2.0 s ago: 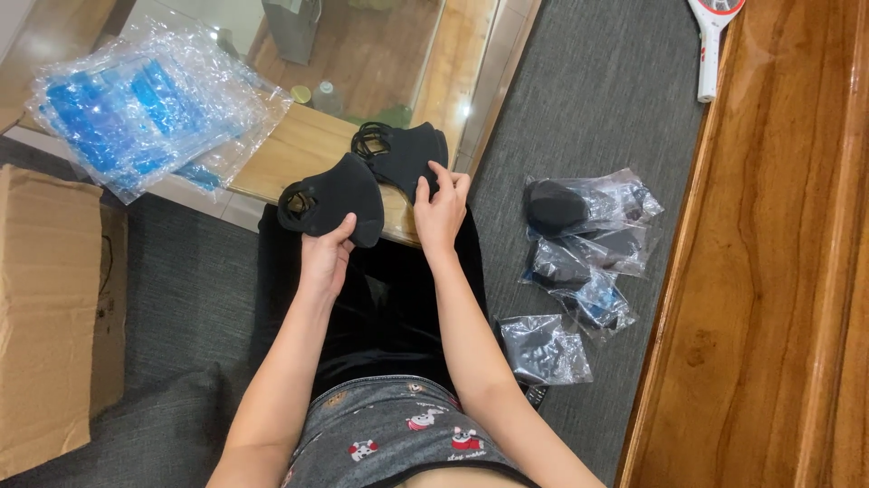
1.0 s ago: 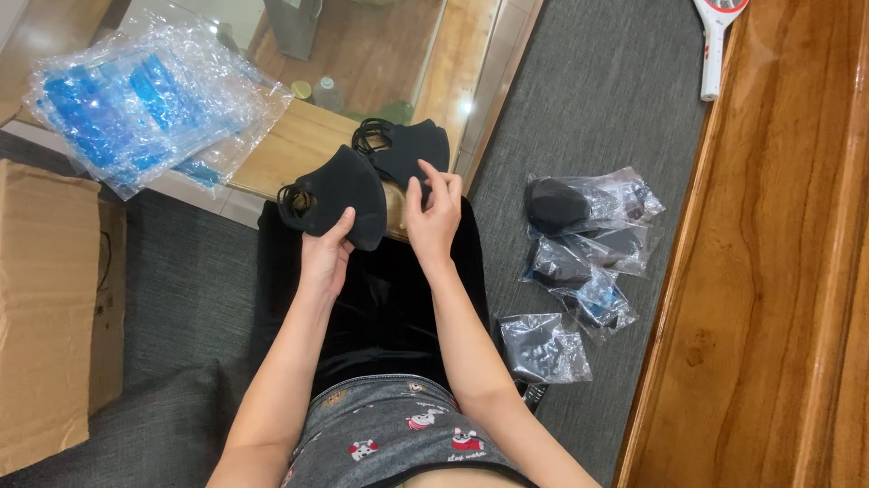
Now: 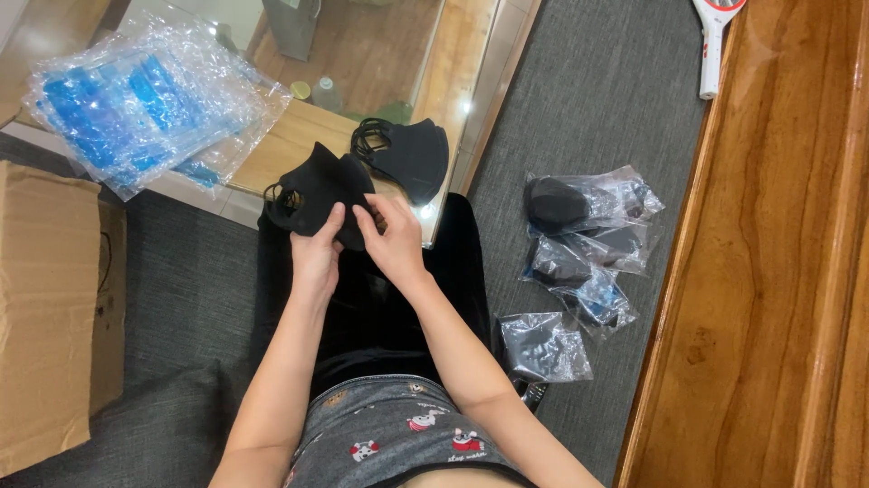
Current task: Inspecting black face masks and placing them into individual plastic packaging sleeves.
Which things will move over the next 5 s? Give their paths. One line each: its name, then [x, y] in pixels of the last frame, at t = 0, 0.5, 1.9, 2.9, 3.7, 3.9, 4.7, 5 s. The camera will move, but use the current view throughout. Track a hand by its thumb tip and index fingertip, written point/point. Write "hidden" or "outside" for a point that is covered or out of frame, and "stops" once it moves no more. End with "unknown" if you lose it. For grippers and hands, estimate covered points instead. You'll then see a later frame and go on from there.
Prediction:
black face mask: [330, 186] [395, 144] [404, 154] [410, 152] [410, 152] [410, 152] hidden hidden
black face mask: hidden hidden hidden [342, 192] [329, 190] [332, 186] [407, 154] [407, 155]
right hand: [355, 208]/[360, 201] [415, 171]/[414, 169] [420, 179]/[429, 162] [389, 183]/[387, 165] [352, 214]/[363, 199] [356, 214]/[360, 208] [423, 185]/[438, 169] [419, 184]/[446, 157]

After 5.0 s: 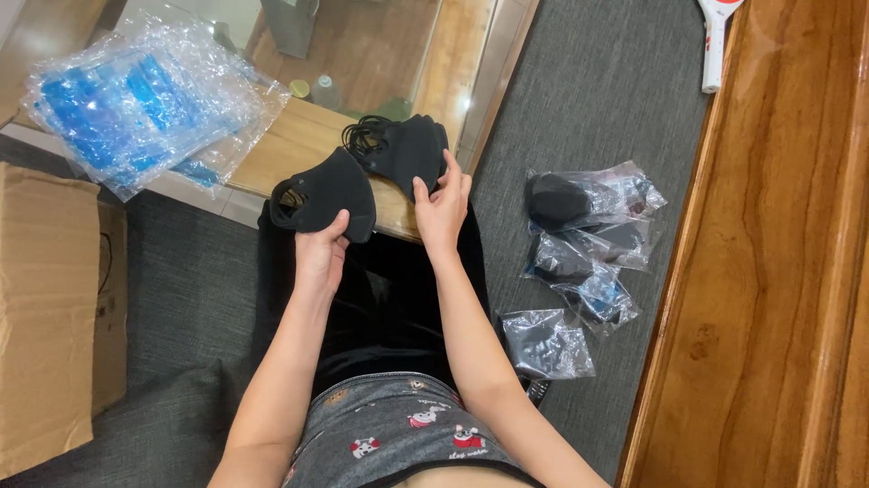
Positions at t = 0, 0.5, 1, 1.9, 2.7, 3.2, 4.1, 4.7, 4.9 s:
stack of black face masks: [326, 197] [327, 196] [326, 197] [345, 200] [327, 198] [326, 200] [322, 199] [331, 196] [331, 195]
black face mask: hidden hidden hidden [353, 194] [335, 189] [332, 186] [399, 153] stops
left hand: [347, 208]/[328, 195] [345, 209]/[328, 197] [345, 208]/[330, 195] [366, 217]/[347, 195] [348, 208]/[331, 196] [356, 209]/[339, 195] [338, 206]/[323, 195] [351, 200]/[333, 190] [352, 201]/[332, 190]
right hand: [418, 181]/[446, 155] [416, 180]/[427, 163] [417, 182]/[428, 164] [370, 193]/[387, 162] [359, 202]/[371, 179] [360, 201]/[368, 196] [415, 179]/[433, 165] stops

